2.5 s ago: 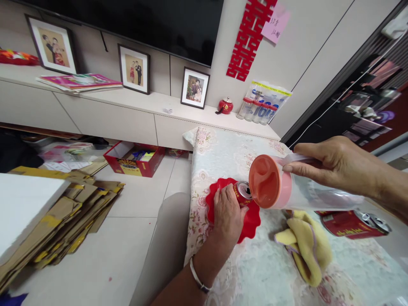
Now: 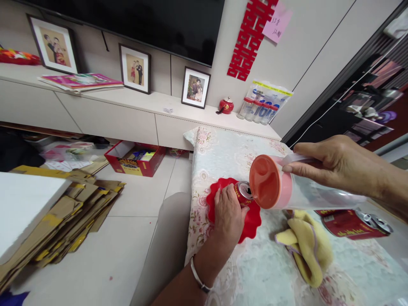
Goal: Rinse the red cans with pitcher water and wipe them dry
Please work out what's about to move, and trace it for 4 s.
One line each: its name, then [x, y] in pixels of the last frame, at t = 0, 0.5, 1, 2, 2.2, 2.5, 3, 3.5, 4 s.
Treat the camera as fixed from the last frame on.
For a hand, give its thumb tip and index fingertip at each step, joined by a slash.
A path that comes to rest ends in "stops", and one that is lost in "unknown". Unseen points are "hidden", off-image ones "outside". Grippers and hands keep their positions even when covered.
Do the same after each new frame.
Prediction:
clear pitcher with orange lid: [303, 183] [304, 183] [306, 185] [299, 177] [306, 168] [294, 173] [285, 172] stops
yellow cloth: [309, 245] [309, 245] [309, 245] [309, 245] [309, 245] [309, 245] [309, 245] [303, 237] [311, 238]
right hand: [286, 172]/[308, 171] [286, 172]/[311, 172] [288, 172]/[313, 173] [326, 161]/[334, 175] [350, 158]/[343, 175] [343, 175]/[324, 185] [320, 176]/[304, 177] [285, 235]/[286, 226] [296, 239]/[293, 229]

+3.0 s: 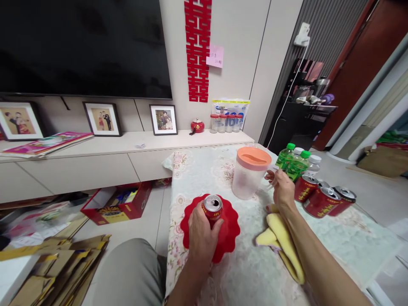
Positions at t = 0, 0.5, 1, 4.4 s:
red drink can: [212, 212] [212, 211] [212, 210] [230, 236]
yellow cloth: [280, 240] [281, 232] [281, 230] [272, 246]
left hand: [214, 217]/[205, 201] [215, 217]/[206, 201] [217, 219]/[207, 202] [251, 243]/[221, 212]
right hand: [277, 167]/[269, 171] [270, 234]/[272, 224] [277, 235]/[273, 226] [256, 244]/[245, 217]

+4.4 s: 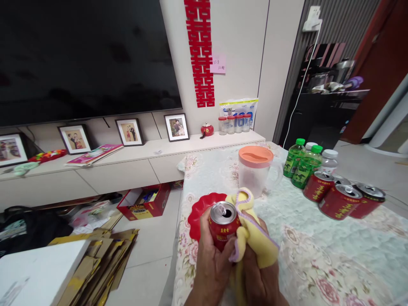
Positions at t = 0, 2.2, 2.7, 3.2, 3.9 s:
red drink can: [224, 227] [235, 233] [226, 228] [222, 224] [233, 235]
left hand: [239, 233]/[219, 207] [253, 250]/[229, 211] [240, 235]/[216, 204] [244, 237]/[213, 200] [248, 248]/[226, 211]
right hand: [246, 235]/[240, 212] [257, 223]/[245, 215] [242, 220]/[230, 217] unknown

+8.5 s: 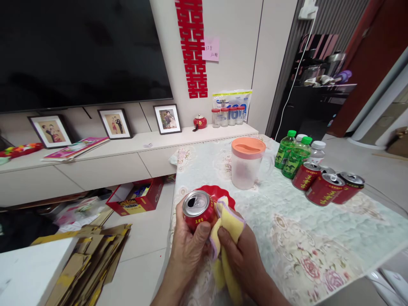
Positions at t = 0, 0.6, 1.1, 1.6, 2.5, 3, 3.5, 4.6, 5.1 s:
red drink can: [200, 213] [221, 223] [226, 231] [214, 224] [218, 218] [225, 227] [213, 220] [214, 219] [230, 230]
yellow cloth: [226, 233] [243, 227] [241, 225] [239, 223] [241, 224] [250, 226] [239, 225] stops
left hand: [205, 216]/[193, 193] [226, 221]/[220, 202] [229, 243]/[219, 208] [220, 236]/[209, 201] [219, 215]/[214, 203] [222, 235]/[219, 205] [210, 226]/[201, 197] [217, 219]/[210, 202] [232, 240]/[219, 204]
right hand: [219, 225]/[214, 215] [235, 243]/[237, 207] unknown

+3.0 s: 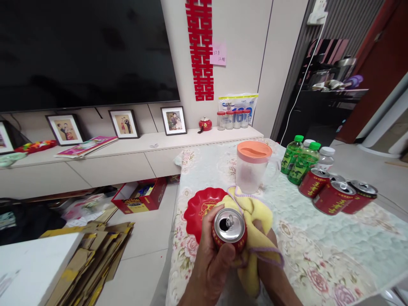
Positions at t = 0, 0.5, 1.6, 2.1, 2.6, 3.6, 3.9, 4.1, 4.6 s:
red drink can: [229, 231] [218, 223] [219, 223] [235, 234] [222, 225] [221, 219] [228, 225] [232, 228] [208, 208]
yellow cloth: [255, 232] [244, 230] [244, 232] [245, 230] [246, 229] [246, 226] [250, 227] [255, 229] [257, 212]
left hand: [227, 239]/[224, 209] [215, 229]/[206, 199] [222, 222]/[214, 204] [237, 245]/[223, 208] [225, 237]/[214, 204] [224, 220]/[212, 198] [231, 232]/[225, 206] [232, 236]/[227, 208] [203, 203]/[197, 190]
right hand: [250, 217]/[232, 220] [240, 210]/[218, 211] [238, 249]/[238, 212] unknown

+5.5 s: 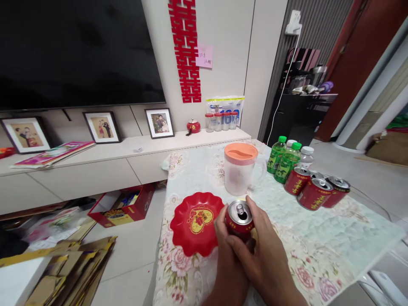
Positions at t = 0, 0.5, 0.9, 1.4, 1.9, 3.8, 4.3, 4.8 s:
red drink can: [239, 221] [266, 214] [304, 215] [319, 218] [324, 218] [339, 208] stops
yellow cloth: [254, 225] [260, 232] stops
right hand: [234, 231]/[245, 199] [262, 214]/[286, 189] [296, 208]/[324, 195] [312, 214]/[337, 203] [308, 218]/[350, 209] [318, 209]/[362, 204] stops

